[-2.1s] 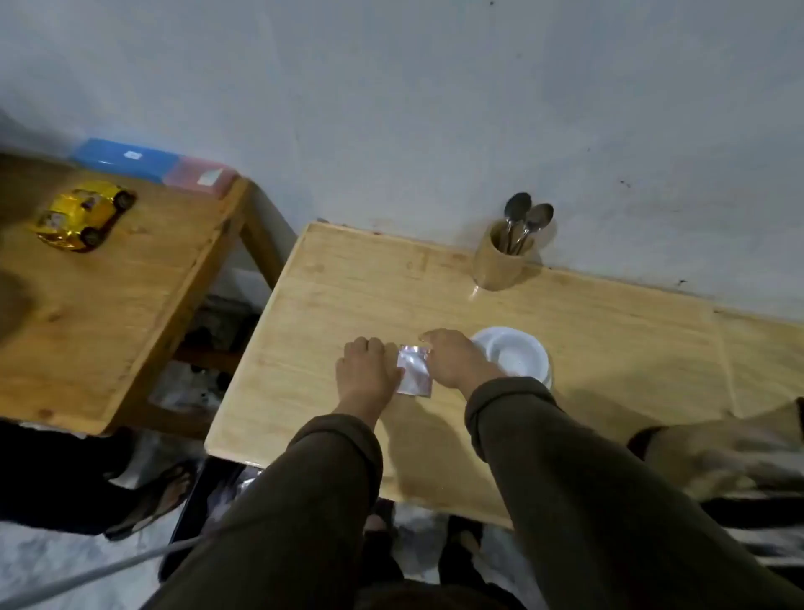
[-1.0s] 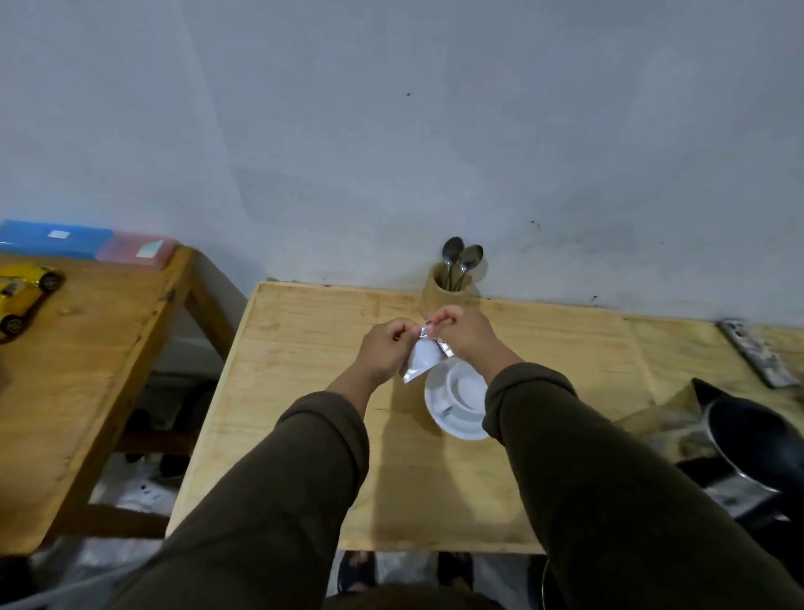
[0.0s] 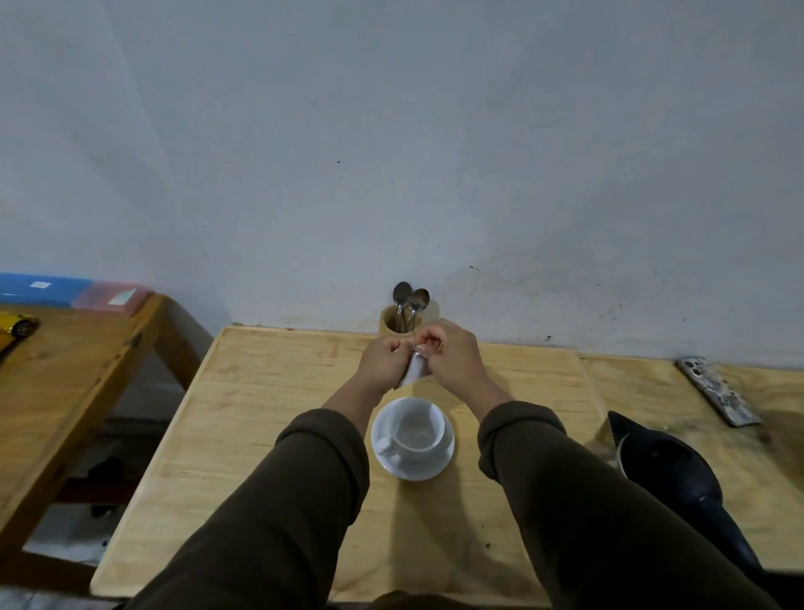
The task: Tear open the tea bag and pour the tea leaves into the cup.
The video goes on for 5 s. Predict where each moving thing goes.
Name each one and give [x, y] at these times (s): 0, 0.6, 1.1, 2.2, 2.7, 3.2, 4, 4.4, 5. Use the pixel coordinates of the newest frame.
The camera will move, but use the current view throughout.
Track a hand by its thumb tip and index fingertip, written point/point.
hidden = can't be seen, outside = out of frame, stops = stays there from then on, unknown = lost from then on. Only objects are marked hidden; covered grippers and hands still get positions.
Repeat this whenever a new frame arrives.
silver foil tea sachet: [413, 367] [406, 376] [406, 399] [419, 407] [418, 411] [421, 413] [408, 383] [342, 422] [335, 439]
left hand: [409, 341]/[414, 362] [404, 351]/[409, 374] [400, 374]/[401, 393] [407, 373]/[403, 404] [417, 377]/[410, 409] [423, 382]/[412, 409] [390, 391]/[387, 382] [329, 429]/[325, 424] [316, 450]/[325, 460]
right hand: [425, 348]/[419, 346] [416, 373]/[413, 373] [426, 390]/[423, 390] [436, 417]/[449, 425] [431, 416]/[437, 419] [434, 416]/[434, 429] [414, 393]/[433, 375] [359, 415]/[357, 417] [349, 430]/[346, 427]

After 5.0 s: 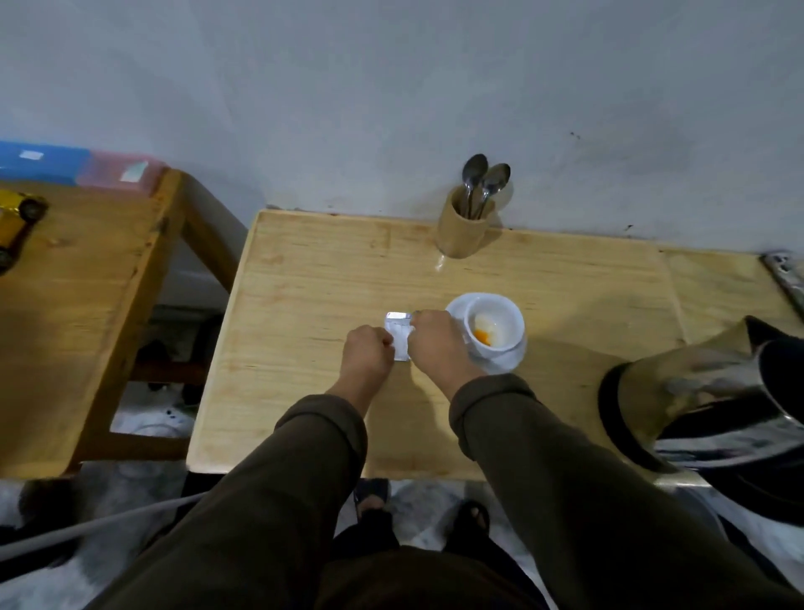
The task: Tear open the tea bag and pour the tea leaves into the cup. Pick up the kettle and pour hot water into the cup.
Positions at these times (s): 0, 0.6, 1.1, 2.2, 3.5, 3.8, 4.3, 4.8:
steel electric kettle with black handle: [722, 409] [722, 409] [702, 388] [625, 362] [599, 337] stops
left hand: [384, 347]/[393, 357] [471, 392]/[459, 376] [502, 392]/[483, 372] [461, 329]/[426, 345] [474, 341]/[479, 356] [475, 343]/[474, 352] [473, 341]/[469, 344] [477, 344]/[471, 350]
right hand: [421, 328]/[415, 325] [621, 338]/[616, 311] outside [791, 371]/[785, 328] [643, 256]/[607, 245] [649, 258]/[613, 248] [649, 262]/[611, 250] [646, 254]/[611, 245]

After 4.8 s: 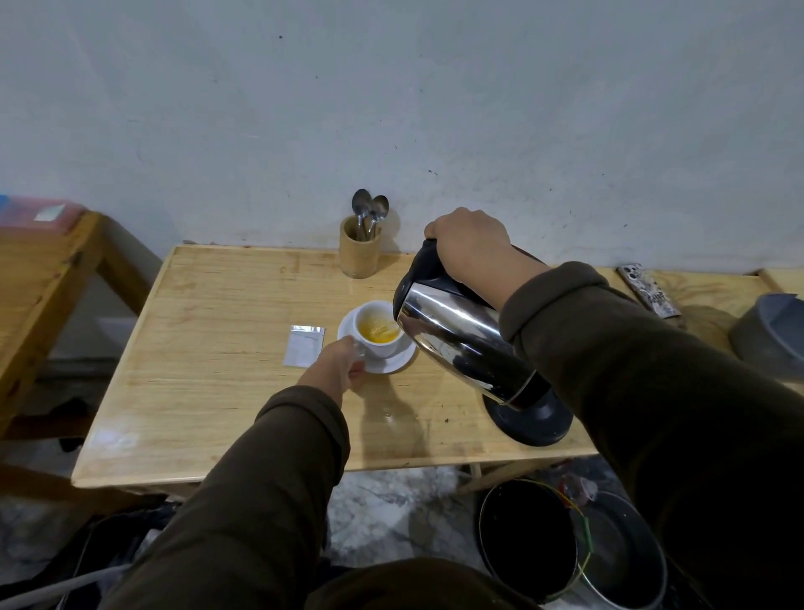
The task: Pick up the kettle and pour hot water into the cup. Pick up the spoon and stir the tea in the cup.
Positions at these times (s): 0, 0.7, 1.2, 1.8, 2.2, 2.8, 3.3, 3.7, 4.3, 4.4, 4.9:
steel electric kettle with black handle: [466, 327] [468, 329] [469, 343] [535, 334] [554, 360] [554, 370] [527, 389] stops
left hand: [365, 341]/[361, 348] [364, 342]/[363, 347] [358, 338]/[348, 355] [380, 377]/[381, 377] [387, 375]/[381, 379] [386, 370]/[373, 371] [350, 334]/[342, 349] [343, 332]/[343, 348] [356, 339]/[351, 347] stops
right hand: [454, 241]/[436, 239] [453, 243]/[437, 240] [484, 267]/[463, 254] [601, 351]/[617, 342] [622, 404]/[640, 391] [612, 418]/[650, 398] [491, 334]/[495, 310] [405, 265]/[402, 265] [371, 225]/[392, 226] [372, 227]/[388, 226] [381, 224]/[378, 226]

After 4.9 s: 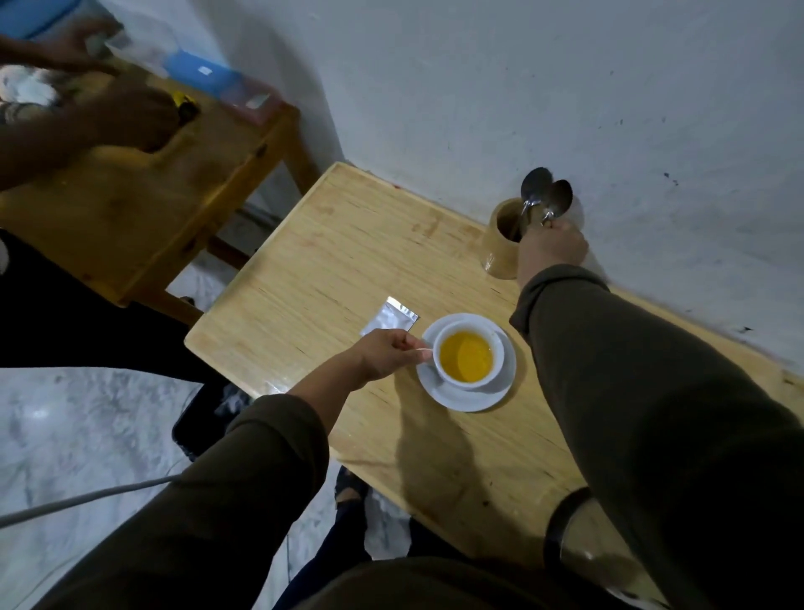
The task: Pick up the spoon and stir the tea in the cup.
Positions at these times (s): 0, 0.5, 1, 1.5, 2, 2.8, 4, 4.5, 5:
metal spoon: [545, 226] [568, 197] [532, 284] [476, 361] [477, 364] [477, 361] [478, 348] stops
right hand: [546, 225]/[544, 223] [562, 177]/[560, 180] [534, 257]/[524, 261] [454, 358]/[455, 353] [484, 357]/[482, 357] [487, 348]/[481, 347] [485, 347]/[478, 338] stops

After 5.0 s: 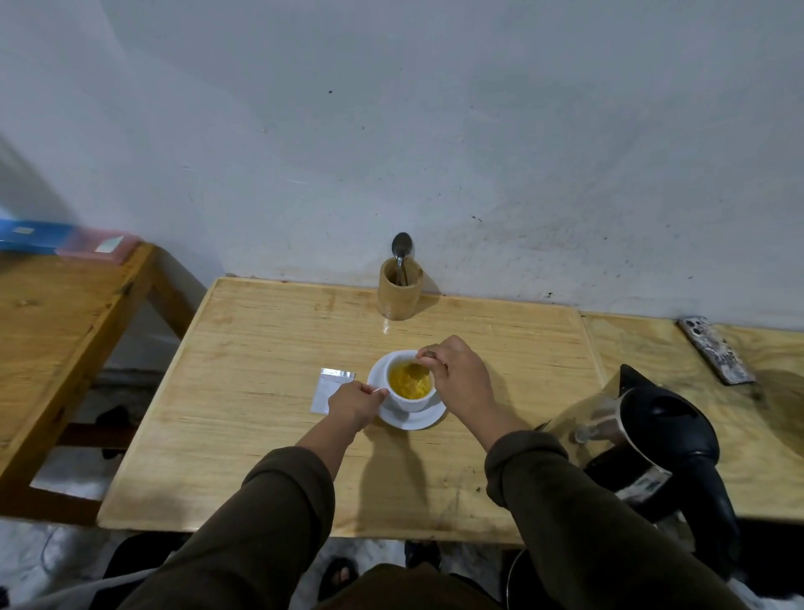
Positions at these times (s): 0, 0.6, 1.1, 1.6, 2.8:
metal spoon: [425, 363] [429, 391] [442, 440] [480, 429] [478, 429]
right hand: [428, 354]/[419, 355] [422, 388]/[412, 386] [452, 456]/[451, 449] [473, 456]/[476, 451] [476, 439]/[479, 444]

